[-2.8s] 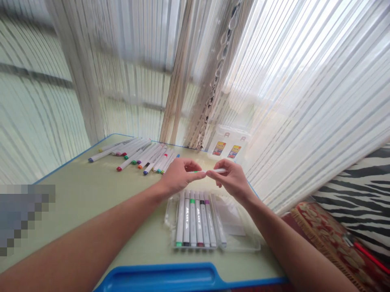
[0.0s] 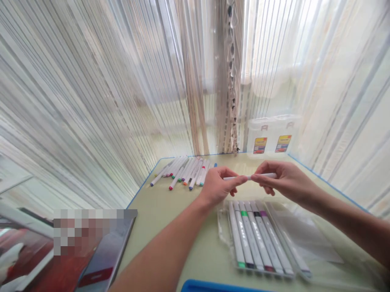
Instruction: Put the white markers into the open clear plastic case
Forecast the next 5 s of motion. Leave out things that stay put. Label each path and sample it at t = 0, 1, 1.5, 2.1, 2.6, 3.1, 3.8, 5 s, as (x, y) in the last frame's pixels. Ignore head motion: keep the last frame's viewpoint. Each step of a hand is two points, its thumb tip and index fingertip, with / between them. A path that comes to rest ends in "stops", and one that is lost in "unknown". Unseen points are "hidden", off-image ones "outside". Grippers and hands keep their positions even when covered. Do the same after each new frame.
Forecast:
white marker with green band: (250, 178) (241, 167) (242, 167) (244, 166) (249, 181) (250, 174) (242, 169) (251, 176)
left hand: (251, 178)/(240, 182) (236, 165)/(233, 168) (226, 160)/(234, 165) (231, 164)/(232, 167) (251, 179)/(244, 182) (237, 170)/(243, 173) (237, 168)/(238, 172) (248, 176)/(238, 179)
right hand: (252, 181)/(256, 180) (261, 165)/(249, 165) (262, 161)/(252, 163) (265, 157)/(257, 163) (249, 180)/(259, 185) (257, 169)/(258, 178) (260, 163)/(252, 167) (252, 175)/(254, 180)

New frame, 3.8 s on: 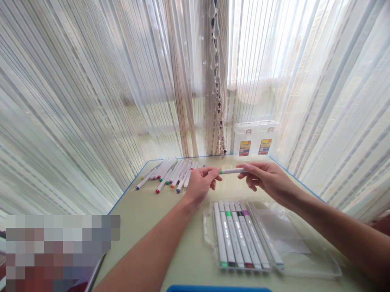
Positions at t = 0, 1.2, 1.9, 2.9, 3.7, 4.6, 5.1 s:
white marker with green band: (227, 171) (235, 178) (222, 170) (222, 168) (223, 171) (223, 171) (236, 174)
left hand: (222, 169)/(223, 173) (232, 178)/(224, 181) (218, 163)/(216, 173) (218, 161)/(220, 165) (224, 165)/(223, 167) (223, 168)/(216, 152) (238, 180)/(239, 172)
right hand: (243, 165)/(237, 169) (235, 176)/(238, 181) (240, 167)/(235, 169) (234, 180)/(237, 183) (232, 185)/(235, 187) (230, 190)/(231, 194) (232, 188)/(232, 187)

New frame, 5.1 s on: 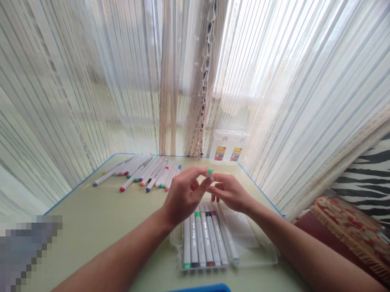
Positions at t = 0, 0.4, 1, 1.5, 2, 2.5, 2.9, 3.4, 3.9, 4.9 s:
white marker with green band: (210, 177) (198, 178) (200, 178) (217, 184) (198, 171) (203, 167) (202, 168) (198, 168) (207, 183) (198, 174)
left hand: (211, 183)/(213, 175) (199, 167)/(191, 157) (200, 169)/(196, 156) (216, 189)/(220, 184) (191, 161)/(189, 161) (190, 163)/(189, 166) (196, 166)/(192, 170) (192, 169)/(188, 164) (202, 178)/(207, 176) (191, 164)/(189, 164)
right hand: (204, 191)/(205, 189) (205, 192)/(201, 194) (202, 199)/(199, 198) (205, 188)/(209, 193) (208, 181)/(206, 183) (219, 169)/(214, 165) (217, 172)/(212, 164) (215, 178)/(210, 167) (212, 196)/(210, 185) (208, 183)/(209, 184)

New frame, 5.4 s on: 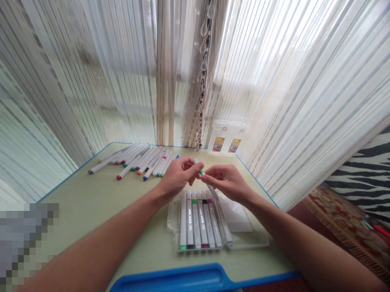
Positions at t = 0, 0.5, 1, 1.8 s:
white marker with green band: (200, 170) (217, 170) (215, 175) (229, 176)
left hand: (206, 165)/(199, 173) (197, 167)/(195, 172) (200, 174)/(198, 181) (199, 182)/(201, 183)
right hand: (201, 179)/(201, 183) (213, 165)/(214, 168) (212, 167)/(209, 159) (218, 166)/(213, 154)

